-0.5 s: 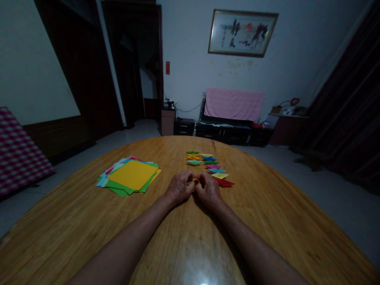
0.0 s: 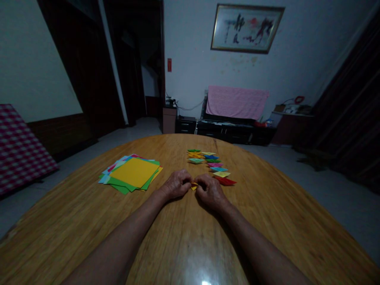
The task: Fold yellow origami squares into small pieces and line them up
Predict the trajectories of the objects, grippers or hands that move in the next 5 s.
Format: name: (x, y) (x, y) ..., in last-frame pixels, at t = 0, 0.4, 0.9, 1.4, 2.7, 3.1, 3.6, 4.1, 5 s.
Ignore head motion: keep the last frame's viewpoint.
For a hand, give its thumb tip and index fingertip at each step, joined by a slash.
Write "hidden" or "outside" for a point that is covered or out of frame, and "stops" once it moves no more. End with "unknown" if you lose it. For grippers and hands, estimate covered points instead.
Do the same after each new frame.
small folded yellow origami piece: (194, 186) (193, 185) (196, 183) (199, 180) (197, 184) (198, 180) (196, 183) stops
left hand: (190, 183)/(191, 186) (191, 184)/(191, 186) (191, 185)/(190, 186) (197, 181)/(198, 181) (198, 182)/(197, 181) (199, 181)/(199, 180) (196, 180)/(197, 184) (196, 178)/(197, 180) (195, 182)/(196, 182)
right hand: (201, 187)/(194, 184) (198, 186)/(192, 188) (196, 186)/(196, 182) (198, 182)/(198, 185) (199, 179)/(199, 189) (198, 181)/(195, 183) (198, 180)/(197, 180) (198, 182)/(198, 182) (200, 180)/(199, 183)

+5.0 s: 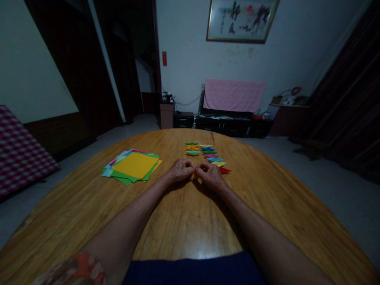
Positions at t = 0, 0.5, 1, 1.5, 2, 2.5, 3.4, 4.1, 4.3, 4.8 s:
small folded yellow origami piece: (194, 173) (196, 167) (197, 167) (197, 165) (196, 162) (197, 161) (198, 160) (196, 162) stops
left hand: (193, 171)/(194, 171) (191, 165)/(190, 164) (193, 163)/(191, 163) (192, 163)/(191, 162) (190, 160)/(188, 160) (193, 162)/(191, 158) (196, 168)/(202, 167) (195, 170)/(199, 171) (195, 169)/(199, 168) (197, 170)/(196, 171)
right hand: (197, 170)/(197, 172) (201, 164)/(199, 166) (203, 166)/(197, 165) (195, 171)/(195, 164) (196, 166)/(198, 161) (198, 164)/(199, 160) (199, 166)/(198, 159) (197, 167)/(197, 160) (198, 167)/(198, 161) (198, 168)/(198, 164)

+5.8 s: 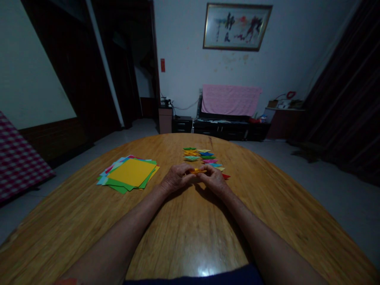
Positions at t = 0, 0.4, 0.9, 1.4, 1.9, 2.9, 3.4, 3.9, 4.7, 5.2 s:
small folded yellow origami piece: (197, 171) (197, 172) (196, 169) (195, 171) (195, 172) (190, 172) (191, 175) (190, 172) (190, 176) (195, 168)
left hand: (195, 175)/(195, 173) (193, 174)/(192, 176) (193, 172)/(195, 166) (194, 174)/(197, 171) (193, 175)/(194, 174) (193, 178)/(194, 169) (195, 179)/(196, 169) (193, 176)/(193, 165) (191, 176)/(194, 166) (196, 169)/(196, 165)
right hand: (197, 174)/(200, 171) (195, 177)/(198, 172) (196, 174)/(199, 169) (195, 175)/(195, 167) (195, 176)/(193, 174) (197, 174)/(193, 171) (196, 176)/(194, 174) (195, 175)/(193, 174) (192, 177)/(194, 177) (193, 173)/(193, 169)

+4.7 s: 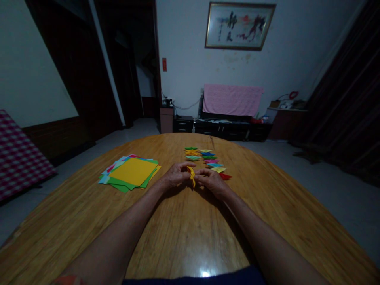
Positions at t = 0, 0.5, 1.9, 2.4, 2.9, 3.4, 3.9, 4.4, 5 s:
small folded yellow origami piece: (192, 176) (197, 168) (192, 177) (192, 179) (192, 177) (195, 178) stops
left hand: (193, 176)/(195, 166) (197, 169)/(198, 165) (190, 179)/(192, 180) (190, 180)/(193, 180) (192, 182)/(194, 177) (193, 180)/(196, 177) (194, 180)/(197, 177) (192, 180)/(192, 181) (194, 181)/(192, 182)
right hand: (194, 177)/(195, 177) (195, 173)/(194, 169) (194, 180)/(195, 182) (198, 181)/(196, 183) (198, 181)/(196, 182) (196, 181)/(194, 175) (195, 181)/(197, 183) stops

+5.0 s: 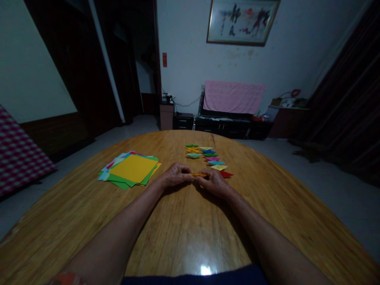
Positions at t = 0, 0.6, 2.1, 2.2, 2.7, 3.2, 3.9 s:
small folded yellow origami piece: (198, 176) (198, 176) (193, 180) stops
left hand: (195, 179)/(193, 180) (192, 178)/(192, 180) (186, 179)/(191, 180) (186, 179)/(193, 178) (185, 180)/(190, 179) (189, 177)/(190, 178) (192, 178)/(190, 178)

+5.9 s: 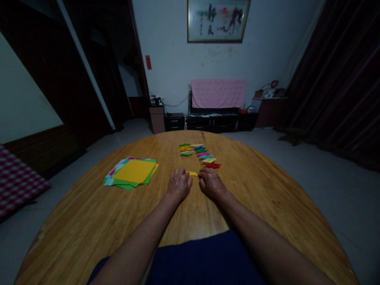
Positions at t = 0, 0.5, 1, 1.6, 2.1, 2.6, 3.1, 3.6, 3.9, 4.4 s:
small folded yellow origami piece: (193, 173) (190, 174) (183, 173) (185, 173) (185, 173) (187, 173) (188, 171) (188, 165) (189, 167) (190, 169)
left hand: (191, 177)/(189, 177) (190, 177)/(189, 178) (178, 175)/(182, 176) (180, 177)/(182, 176) (177, 175)/(178, 176) (181, 174)/(184, 171) (183, 174)/(184, 176) (188, 170)/(191, 167) (189, 169)/(191, 166) (189, 172)/(192, 169)
right hand: (202, 178)/(197, 178) (197, 178)/(193, 178) (191, 179)/(185, 177) (190, 179)/(184, 176) (193, 177)/(188, 167) (195, 173)/(190, 170) (195, 173)/(192, 169) (191, 168)/(188, 171) (191, 170)/(187, 171) (191, 171)/(187, 171)

